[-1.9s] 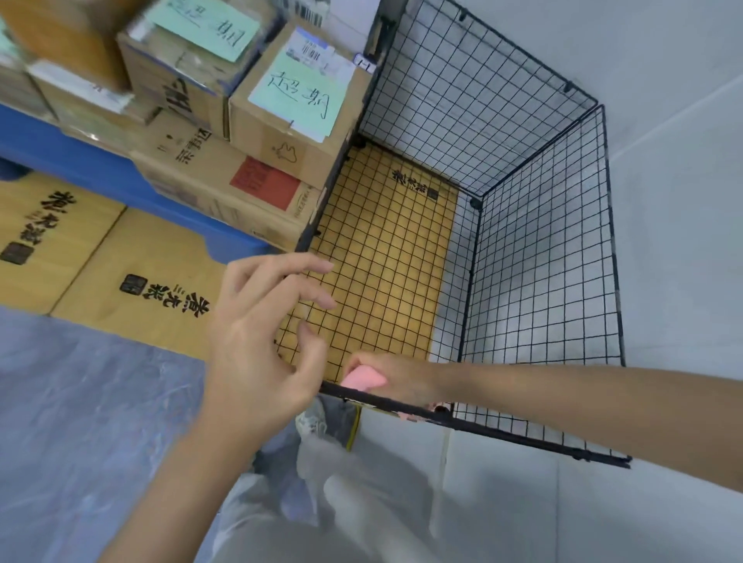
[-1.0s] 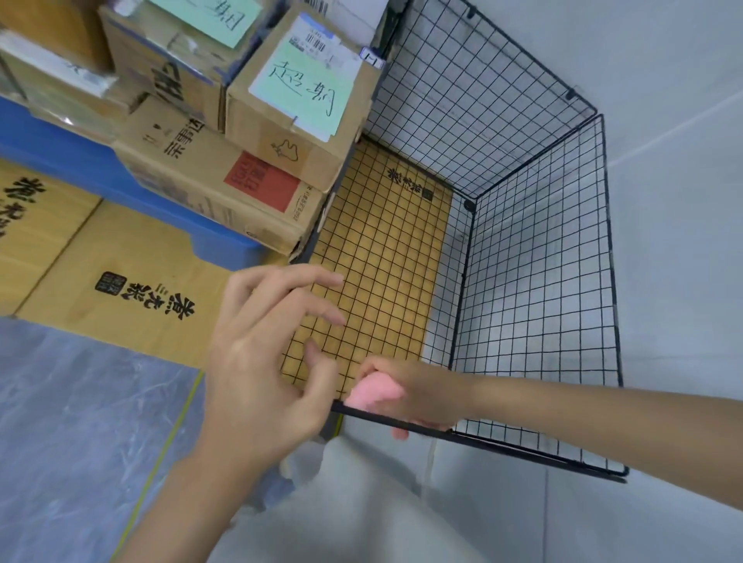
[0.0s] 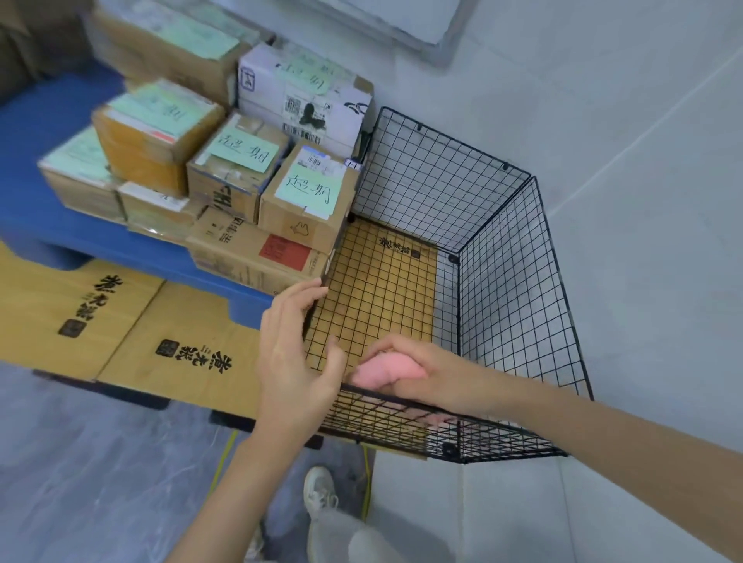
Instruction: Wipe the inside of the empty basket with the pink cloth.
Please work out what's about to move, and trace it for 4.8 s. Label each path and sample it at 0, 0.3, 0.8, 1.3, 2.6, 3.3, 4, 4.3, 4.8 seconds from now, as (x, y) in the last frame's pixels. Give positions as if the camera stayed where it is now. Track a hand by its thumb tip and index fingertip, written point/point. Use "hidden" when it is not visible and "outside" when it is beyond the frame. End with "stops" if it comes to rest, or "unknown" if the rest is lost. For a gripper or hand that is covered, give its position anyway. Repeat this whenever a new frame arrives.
pink cloth: (387, 373) (376, 333) (345, 267) (352, 258) (376, 193) (373, 203) (384, 168) (382, 186) (384, 158)
left hand: (334, 336)/(329, 288) (348, 319)/(320, 280) (335, 321)/(300, 281) (327, 339)/(321, 303) (353, 259)/(346, 224) (352, 262)/(346, 220) (356, 257)/(348, 222) (370, 210)/(360, 180) (369, 191)/(371, 167)
right hand: (377, 388)/(363, 360) (357, 336)/(352, 301) (332, 266)/(320, 234) (331, 251)/(320, 226) (365, 178)/(362, 156) (358, 186)/(352, 167) (374, 136)/(369, 122) (368, 159)/(365, 142) (378, 138)/(372, 117)

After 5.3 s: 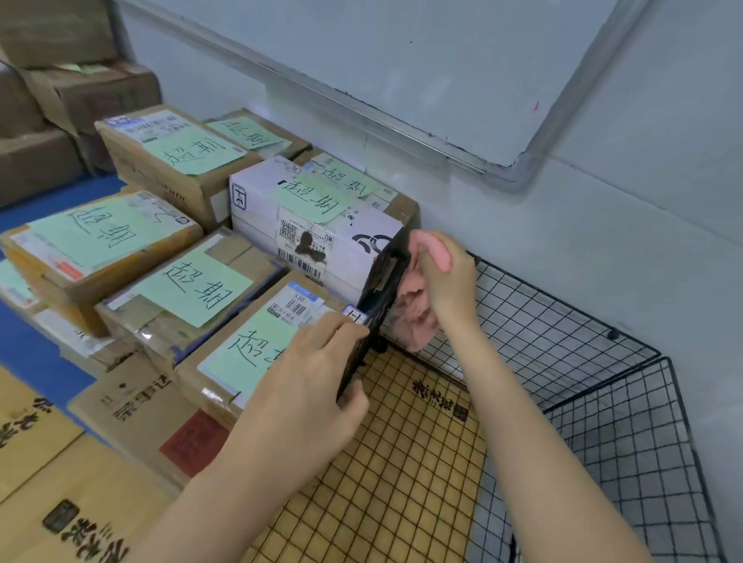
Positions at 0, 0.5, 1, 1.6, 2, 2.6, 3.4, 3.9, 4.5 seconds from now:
pink cloth: (416, 290) (418, 281) (409, 306) (399, 321) (404, 312) (408, 315) (283, 522) (331, 469) (401, 303)
left hand: (363, 377)/(376, 330) (361, 386)/(373, 341) (357, 397)/(372, 349) (353, 395)/(370, 349) (354, 397)/(371, 350) (356, 373)/(365, 333) (181, 509)/(201, 442) (288, 432)/(300, 370) (372, 349)/(395, 298)
right hand: (421, 243)/(405, 244) (421, 245)/(405, 245) (406, 271)/(398, 251) (395, 293)/(384, 273) (406, 278)/(396, 256) (409, 265)/(395, 261) (272, 478)/(265, 441) (324, 416)/(330, 382) (397, 297)/(409, 286)

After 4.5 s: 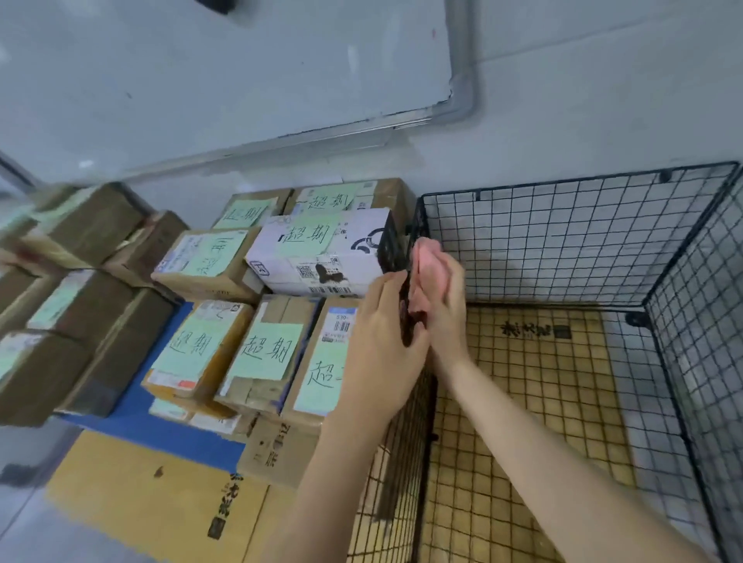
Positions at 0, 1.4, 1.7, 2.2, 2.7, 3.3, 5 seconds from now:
pink cloth: (427, 273) (447, 290) (447, 269) (445, 289) (444, 301) (447, 345) (428, 406)
left hand: (415, 327)/(411, 276) (426, 332)/(416, 273) (428, 332)/(416, 274) (424, 331)/(415, 277) (420, 327)/(411, 276) (415, 321)/(410, 276) (374, 498)/(374, 433)
right hand: (419, 271)/(428, 254) (442, 290)/(444, 274) (445, 262)/(447, 258) (448, 284)/(441, 270) (439, 294)/(446, 289) (443, 350)/(448, 333) (417, 415)/(419, 385)

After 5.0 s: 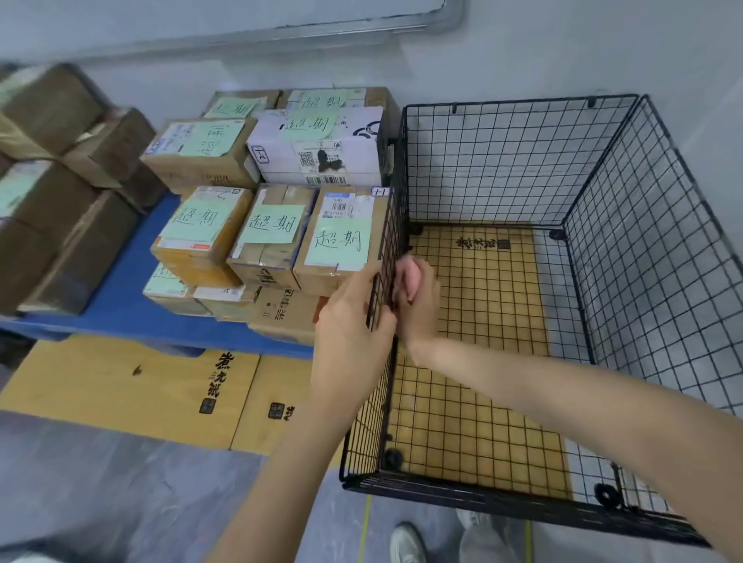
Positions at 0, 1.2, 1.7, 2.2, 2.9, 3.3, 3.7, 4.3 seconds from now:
pink cloth: (407, 279) (402, 352) (398, 395) (394, 443) (438, 330) (458, 207) (441, 134) (420, 120)
left hand: (384, 305)/(385, 259) (375, 336)/(371, 300) (369, 339)/(367, 299) (371, 337)/(367, 299) (388, 277)/(378, 247) (408, 221)/(398, 189) (413, 187)/(403, 154) (414, 196)/(405, 163)
right hand: (398, 287)/(401, 262) (383, 331)/(390, 319) unknown

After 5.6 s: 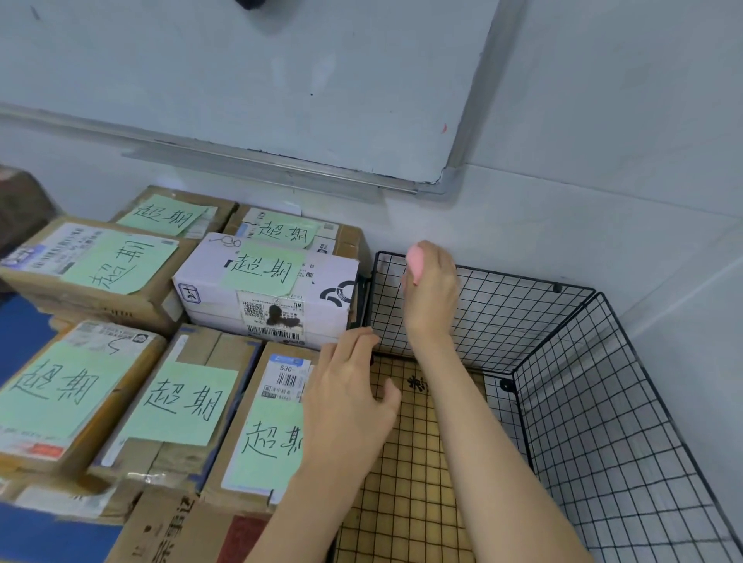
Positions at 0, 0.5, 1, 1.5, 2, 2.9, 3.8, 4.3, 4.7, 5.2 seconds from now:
pink cloth: (414, 265) (447, 286) (459, 309) (445, 305) (432, 294) (532, 300) (555, 321) (497, 315) (388, 275) (390, 309)
left hand: (387, 380)/(380, 341) (388, 383)/(381, 340) (385, 382)/(379, 337) (388, 380)/(378, 331) (388, 383)/(377, 337) (385, 374)/(370, 326) (390, 379)/(374, 330) (387, 382)/(373, 328) (387, 379)/(368, 324) (393, 382)/(378, 328)
right hand: (407, 277)/(420, 248) (450, 271)/(459, 241) (466, 280)/(465, 257) (456, 286)/(456, 257) (434, 280)/(439, 249) (525, 302)/(524, 273) (568, 309)/(584, 278) (496, 313)/(509, 274) (384, 301)/(386, 256) (376, 332)/(378, 296)

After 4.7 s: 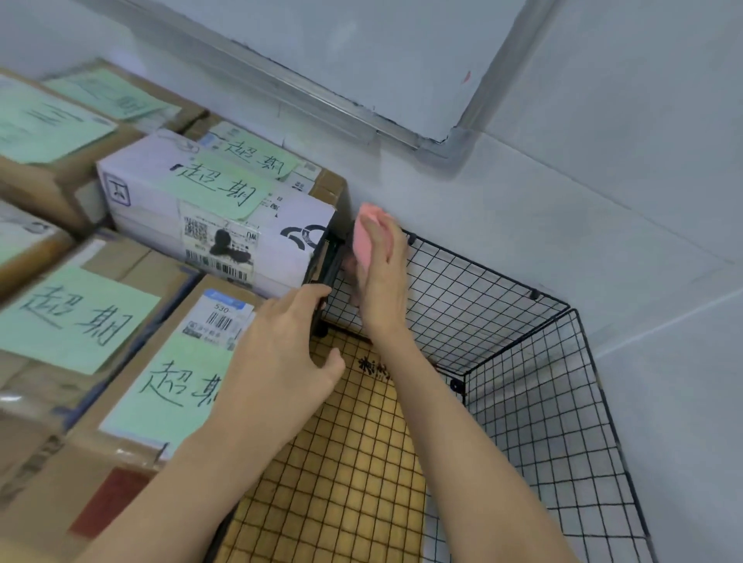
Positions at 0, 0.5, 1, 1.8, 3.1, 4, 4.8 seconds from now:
pink cloth: (365, 239) (357, 280) (355, 295) (406, 278) (444, 341) (514, 300) (498, 335)
left hand: (338, 345)/(331, 280) (344, 350)/(341, 286) (337, 352)/(338, 295) (340, 348)/(337, 286) (337, 352)/(337, 290) stops
right hand: (353, 268)/(368, 215) (337, 302)/(348, 262) (337, 310)/(348, 275) (399, 286)/(416, 258) (437, 344)/(453, 322) (498, 301)/(529, 283) (486, 360)/(501, 322)

